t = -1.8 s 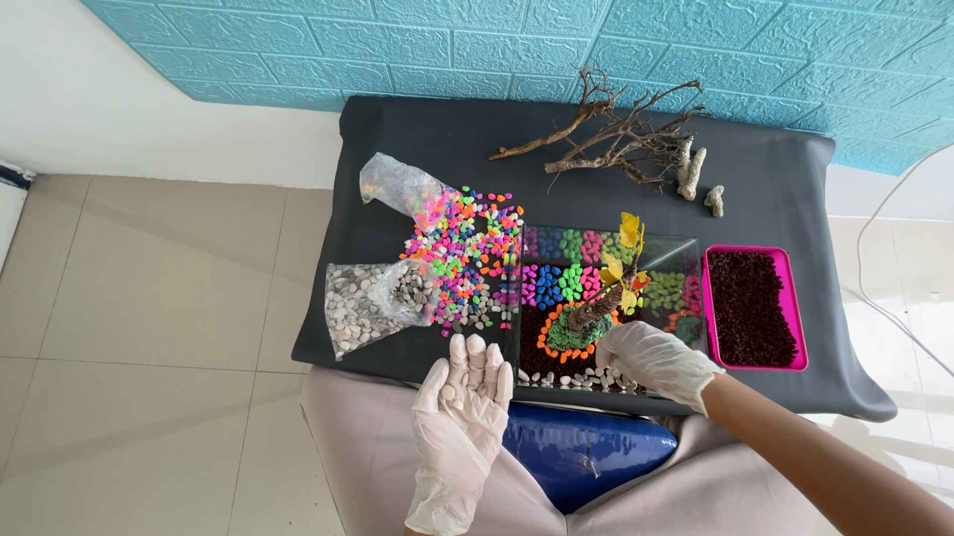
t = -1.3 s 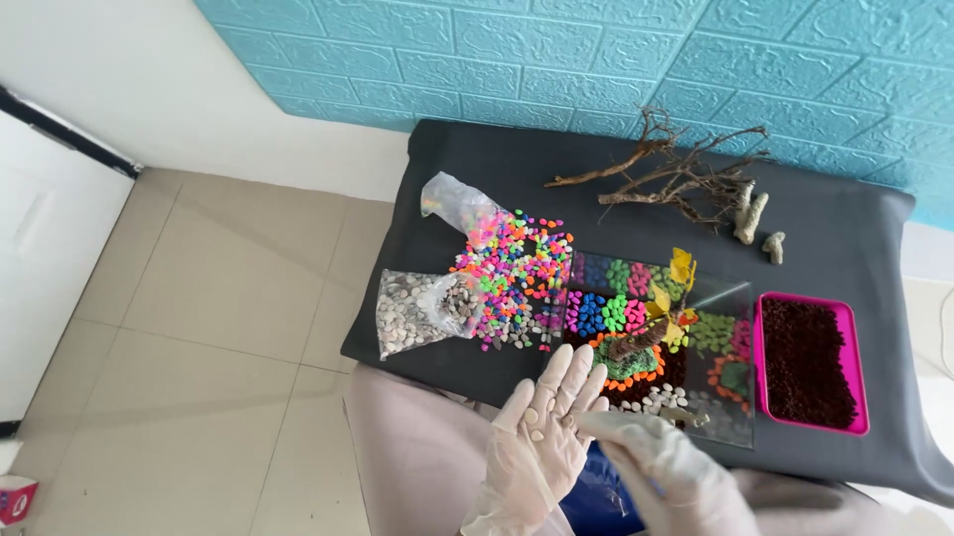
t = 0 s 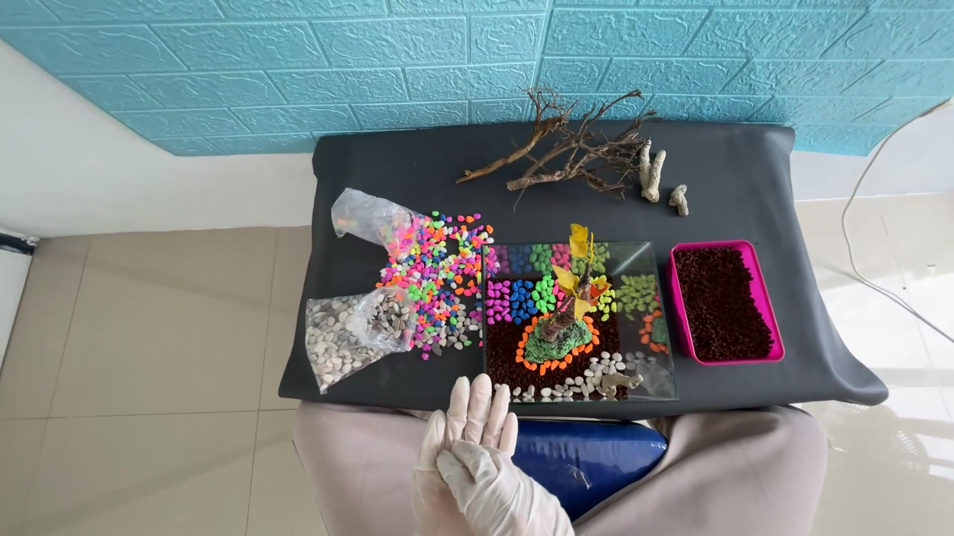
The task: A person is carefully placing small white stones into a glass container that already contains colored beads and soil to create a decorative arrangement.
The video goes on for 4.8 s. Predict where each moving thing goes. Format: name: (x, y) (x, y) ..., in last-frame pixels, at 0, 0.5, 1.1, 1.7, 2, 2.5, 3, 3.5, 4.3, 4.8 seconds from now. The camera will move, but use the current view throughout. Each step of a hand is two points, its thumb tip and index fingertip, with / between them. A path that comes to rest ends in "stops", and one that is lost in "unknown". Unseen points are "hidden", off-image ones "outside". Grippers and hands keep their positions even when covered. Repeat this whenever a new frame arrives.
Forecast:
left hand: (436, 420)/(469, 378) (437, 421)/(476, 378) (435, 416)/(471, 390) (392, 414)/(412, 385) (382, 422)/(403, 392) (393, 421)/(416, 391) (398, 420)/(423, 390) (396, 423)/(420, 393) (397, 422)/(421, 391) (384, 416)/(405, 386)

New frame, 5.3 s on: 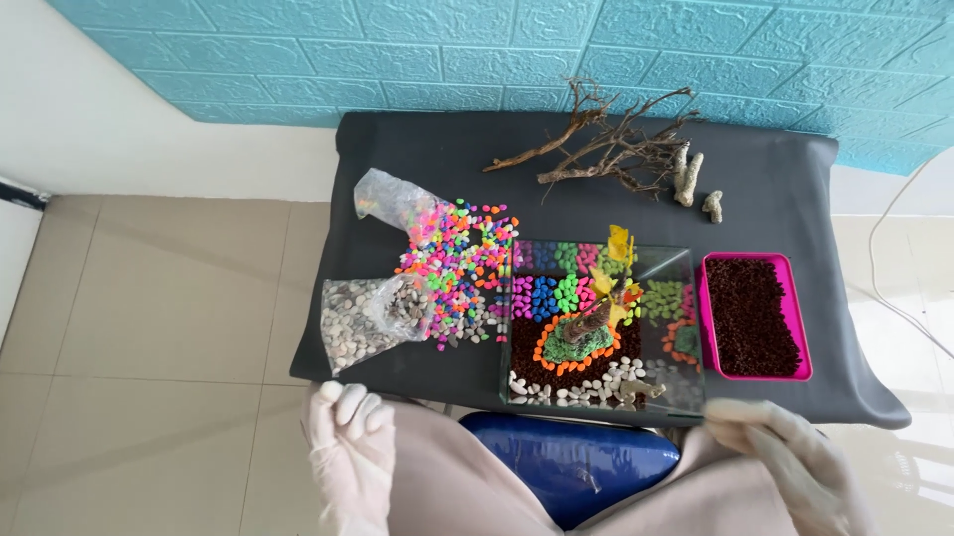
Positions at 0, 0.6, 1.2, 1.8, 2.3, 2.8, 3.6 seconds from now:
left hand: (334, 391)/(331, 407) (336, 373)/(346, 424) (344, 359)/(352, 410) (351, 344)/(358, 390) (391, 304)/(394, 301) (383, 302)/(389, 285) (404, 311)/(404, 300)
right hand: (751, 427)/(711, 408) (743, 443)/(723, 413) (705, 425)/(693, 406) (706, 431)/(700, 424) unknown

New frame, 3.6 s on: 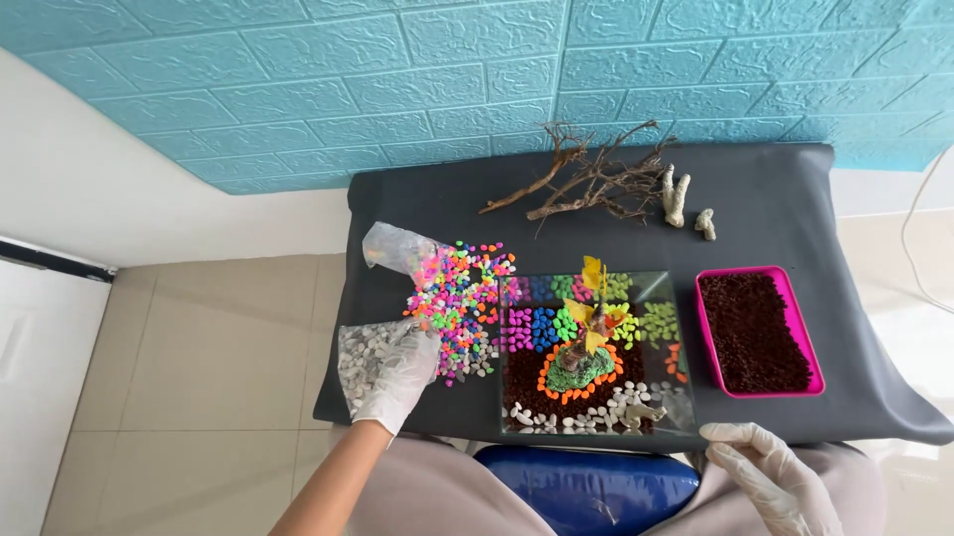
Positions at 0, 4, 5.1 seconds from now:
left hand: (418, 350)/(419, 340) (464, 444)/(486, 432) (400, 448)/(417, 439)
right hand: (720, 450)/(709, 431) outside (557, 403)/(551, 408)

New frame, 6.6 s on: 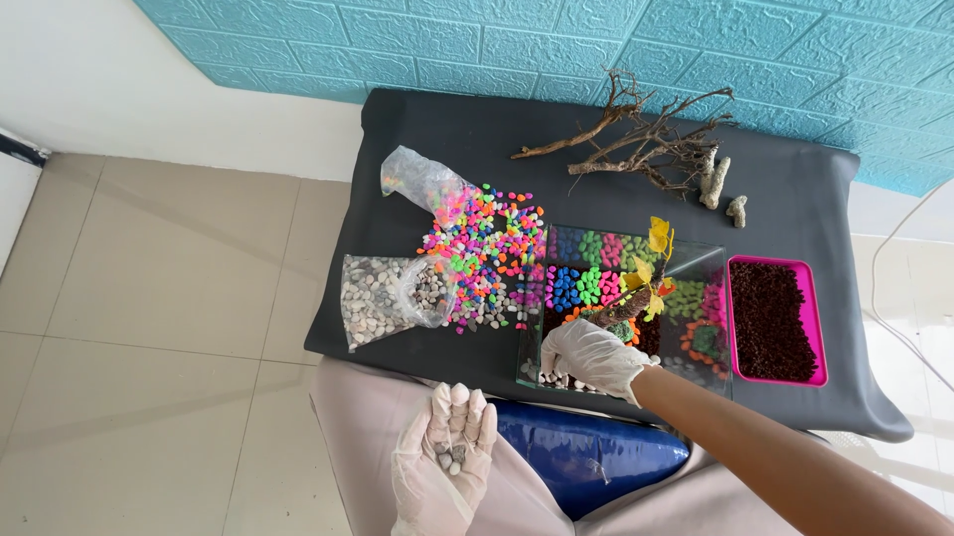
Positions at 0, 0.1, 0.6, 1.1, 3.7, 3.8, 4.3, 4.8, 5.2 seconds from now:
handful of white and grey stones: (449, 457) (450, 458) (455, 459) (471, 461) hidden hidden hidden hidden hidden
left hand: (426, 407)/(447, 390) (428, 407)/(448, 390) (432, 403)/(454, 392) (449, 406)/(474, 393) (495, 401)/(526, 378) (503, 402)/(532, 375) (557, 285)/(532, 244) (559, 286)/(531, 246) (570, 283)/(535, 249)
right hand: (550, 371)/(548, 374) (557, 374)/(549, 378) (561, 367)/(562, 375) (571, 377)/(583, 374) (526, 466)/(516, 451) (536, 454)/(524, 439) (658, 382)/(640, 372) (601, 385)/(580, 376) (592, 370)/(576, 364)

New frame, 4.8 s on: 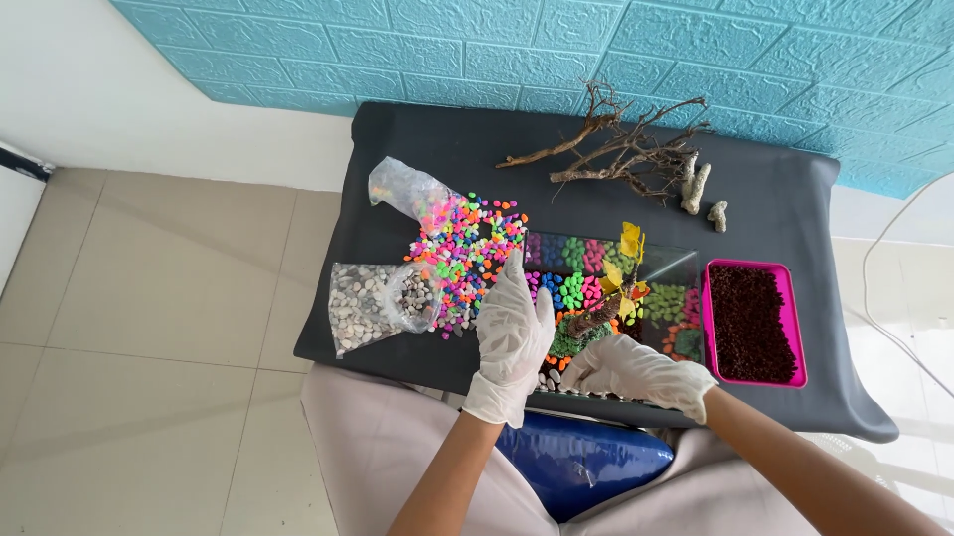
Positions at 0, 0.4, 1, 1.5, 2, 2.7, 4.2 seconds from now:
right hand: (583, 389)/(564, 380) (578, 375)/(563, 369) (588, 387)/(580, 371) (591, 383)/(592, 366) (593, 383)/(587, 363) (606, 385)/(601, 369) (602, 363)/(590, 358)

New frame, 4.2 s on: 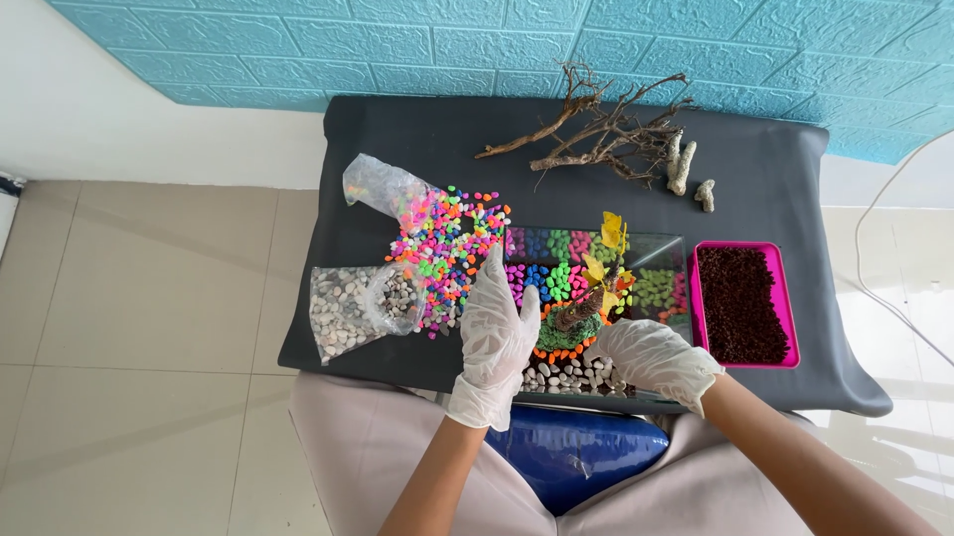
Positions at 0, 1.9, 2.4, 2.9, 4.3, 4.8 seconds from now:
left hand: (531, 288)/(494, 244) (398, 277)/(408, 279) (395, 296)/(396, 284) (400, 270)/(406, 283) (469, 386)/(505, 340) (466, 399)/(499, 355)
right hand: (588, 358)/(576, 352) (625, 354)/(612, 331) (630, 351)/(614, 328) (628, 348)/(614, 328) (513, 454)/(481, 434) unknown

